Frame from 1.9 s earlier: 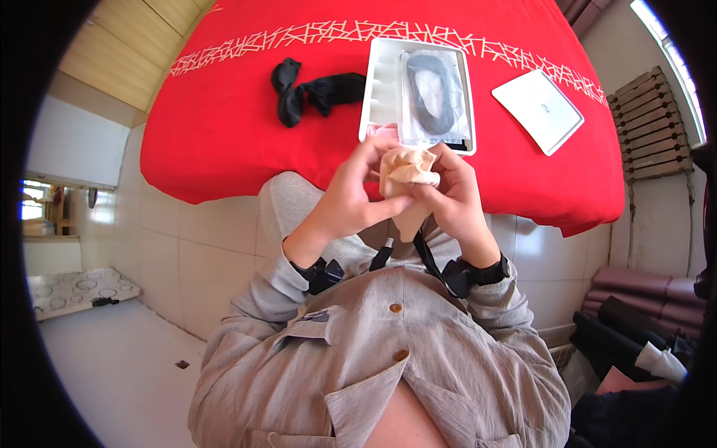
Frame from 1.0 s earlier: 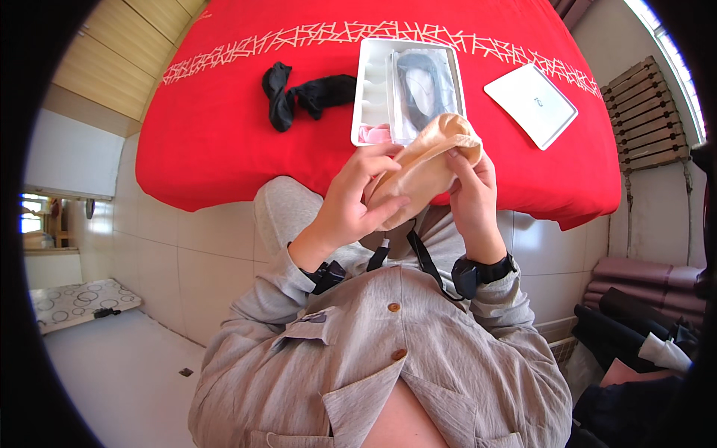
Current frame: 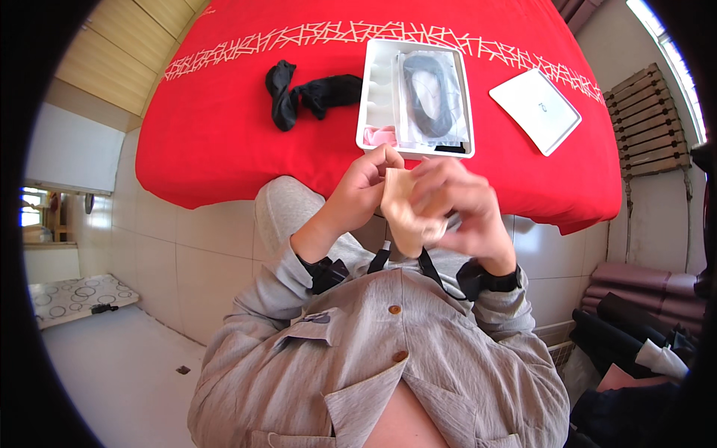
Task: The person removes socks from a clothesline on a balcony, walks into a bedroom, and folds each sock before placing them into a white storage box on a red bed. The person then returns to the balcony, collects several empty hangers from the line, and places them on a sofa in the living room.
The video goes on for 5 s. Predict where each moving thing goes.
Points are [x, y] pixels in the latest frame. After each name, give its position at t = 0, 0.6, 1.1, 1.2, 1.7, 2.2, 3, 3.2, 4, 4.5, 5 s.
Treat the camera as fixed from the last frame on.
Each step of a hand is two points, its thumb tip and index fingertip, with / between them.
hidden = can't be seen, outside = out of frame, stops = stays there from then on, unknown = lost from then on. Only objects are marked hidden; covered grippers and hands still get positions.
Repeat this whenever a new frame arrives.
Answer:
beige socks: [407, 211] [412, 193] [397, 193] [397, 192] [392, 171] [390, 175] [357, 111] [359, 96] [388, 113] [385, 119] [379, 117]
dark liner socks in clear plastic packaging: [430, 97] [430, 97] [430, 97] [430, 97] [430, 97] [430, 97] [430, 97] [429, 97] [479, 81] [471, 100] [462, 111]
left hand: [403, 185]/[402, 176] [383, 175]/[389, 145] [379, 176]/[392, 169] [372, 173]/[394, 172] [385, 167]/[377, 144] [383, 153]/[386, 142] [356, 122]/[358, 112] [355, 105]/[358, 94] [375, 118]/[378, 115] [373, 121]/[374, 118] [357, 95]/[358, 83]
right hand: [418, 238]/[428, 220] [403, 206]/[401, 185] [412, 193]/[396, 181] [415, 191]/[396, 179] [402, 188]/[417, 159] [398, 188]/[394, 153] [457, 109]/[478, 82] [447, 110]/[474, 91] [495, 94]/[490, 89] [483, 112]/[478, 108] [476, 122]/[479, 117]

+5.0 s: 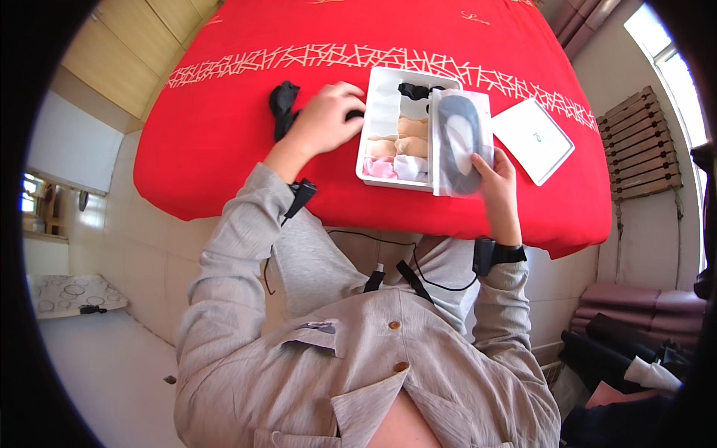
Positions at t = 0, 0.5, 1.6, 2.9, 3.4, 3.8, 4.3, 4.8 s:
dark liner socks in clear plastic packaging: [460, 143] [496, 164] [494, 152] stops
bunched black socks: [282, 110] [288, 114] [268, 116] [421, 183] [418, 194] [415, 181] [412, 189] [387, 175]
left hand: [359, 123]/[361, 110] [289, 128]/[283, 123] [273, 126]/[261, 116] [390, 198]/[375, 184] [394, 191]/[397, 175] [388, 177]/[378, 156] [395, 203]/[390, 162] [386, 189]/[392, 158]
right hand: [473, 153]/[476, 148] [510, 182]/[527, 171] [497, 185]/[509, 172] [414, 176]/[407, 149] [444, 161]/[407, 148] [402, 191]/[430, 150] [405, 205]/[411, 163] [411, 183]/[409, 156]

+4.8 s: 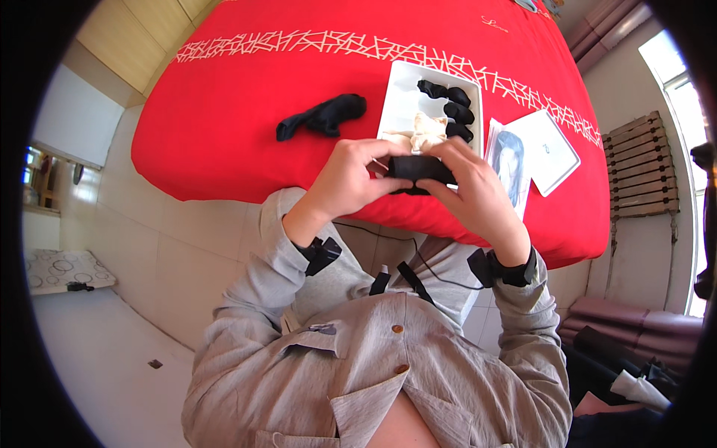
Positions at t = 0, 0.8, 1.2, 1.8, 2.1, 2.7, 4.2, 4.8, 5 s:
bunched black socks: [418, 171] [428, 158] [403, 141] [402, 119] stops
black sock: [327, 122] [327, 122] [327, 122] [327, 122] [327, 122] [327, 122] [414, 197] [419, 183] [425, 175]
left hand: [401, 185]/[411, 153] [417, 156]/[418, 145] [399, 154]/[399, 137] [386, 137]/[382, 126] [386, 138]/[382, 126] [386, 139]/[382, 126] [385, 204]/[388, 232] [377, 197]/[390, 173] [386, 197]/[392, 187]
right hand: [430, 181]/[430, 154] [423, 172]/[431, 145] [414, 155]/[404, 125] [403, 126]/[405, 114] [414, 129]/[407, 114] [410, 128]/[402, 117] [484, 153]/[469, 152] [478, 163]/[462, 165] [482, 162]/[467, 159]

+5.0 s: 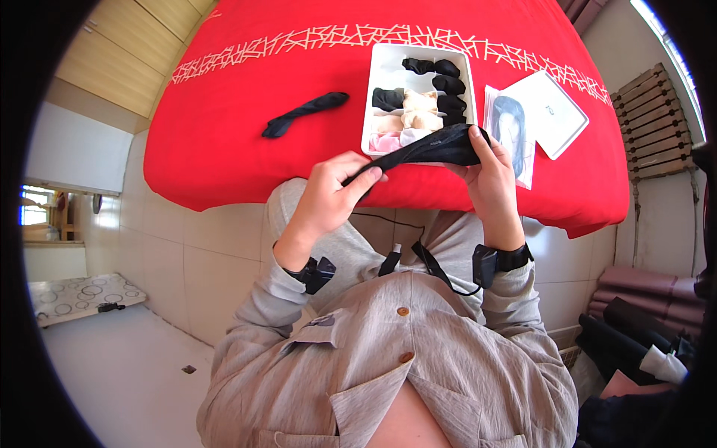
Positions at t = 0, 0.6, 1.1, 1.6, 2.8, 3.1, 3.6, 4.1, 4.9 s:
black sock: [418, 151] [436, 164] [428, 183] [427, 179] [390, 201] [390, 192] [369, 195] [368, 139] [378, 139]
white storage box: [419, 103] [419, 103] [419, 103] [419, 103] [419, 103] [419, 103] [419, 103] [427, 76] [431, 65]
left hand: [377, 177]/[383, 167] [369, 169]/[381, 179] [421, 181]/[427, 172] [417, 203]/[416, 182] [391, 188]/[381, 182] [365, 162]/[366, 169] [332, 152]/[342, 156] [333, 129]/[326, 130] [291, 122]/[289, 113]
right hand: [473, 129]/[457, 129] [490, 142]/[481, 135] [444, 158]/[441, 166] [495, 136]/[482, 131] [415, 182]/[417, 186] [411, 177]/[419, 181] [389, 207]/[398, 214] [405, 142]/[408, 123] [425, 157]/[425, 138]

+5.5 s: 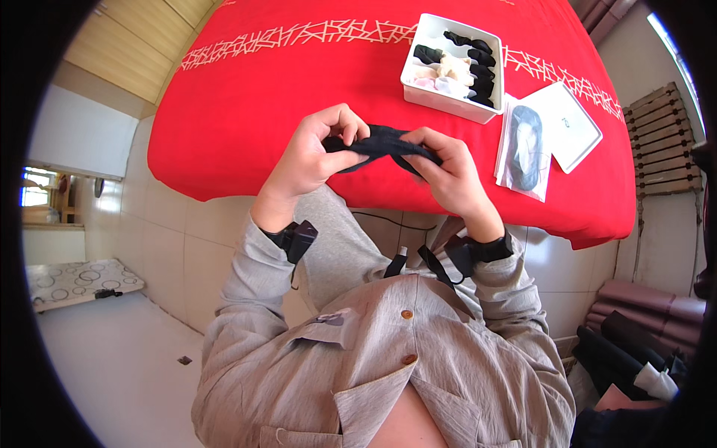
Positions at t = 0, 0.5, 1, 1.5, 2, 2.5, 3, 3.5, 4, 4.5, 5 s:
black sock: [397, 141] [397, 141] [397, 141] [397, 141] [400, 154] [412, 149] [415, 153] [419, 176] [419, 165] stops
black sock: [381, 144] [391, 170] [393, 183] [396, 137] [400, 143] [412, 141] [417, 145] [419, 171] [418, 162] stops
left hand: [363, 159]/[345, 142] [359, 148]/[346, 142] [327, 142]/[315, 139] [340, 135]/[351, 132] [374, 139]/[372, 130] [390, 142]/[392, 131] [412, 138]/[412, 125] [413, 156]/[422, 151] [414, 155]/[407, 149] [406, 159]/[405, 144] [410, 167]/[410, 147]
right hand: [405, 157]/[403, 152] [438, 164]/[443, 176] [458, 226]/[475, 206] [458, 151]/[447, 142] [431, 153]/[443, 150] [429, 141]/[439, 135] [424, 140]/[418, 131] [443, 163]/[429, 156] [417, 176]/[414, 154] [423, 169]/[412, 155] [444, 176]/[422, 164]

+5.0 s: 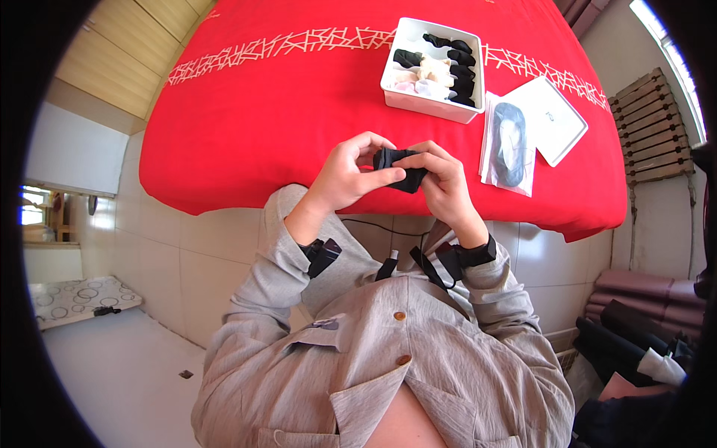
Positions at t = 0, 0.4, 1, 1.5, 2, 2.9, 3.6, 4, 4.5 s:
black sock: [400, 170] [405, 169] [425, 156] [428, 129] [427, 33] [413, 50] stops
black sock: [400, 168] [404, 168] [425, 155] [430, 129] [429, 34] [414, 51] [415, 53] [413, 55] [410, 52]
left hand: [393, 170]/[392, 151] [395, 153]/[388, 144] [421, 166]/[424, 140] [421, 138]/[428, 116] [396, 84]/[387, 73] [396, 90]/[390, 89] stops
right hand: [428, 178]/[405, 168] [409, 183]/[414, 151] [428, 169]/[433, 139] [438, 149]/[439, 115] [434, 44]/[434, 30] [417, 54]/[418, 53] [415, 55]/[413, 47] [415, 56]/[412, 52] [418, 49]/[406, 43]

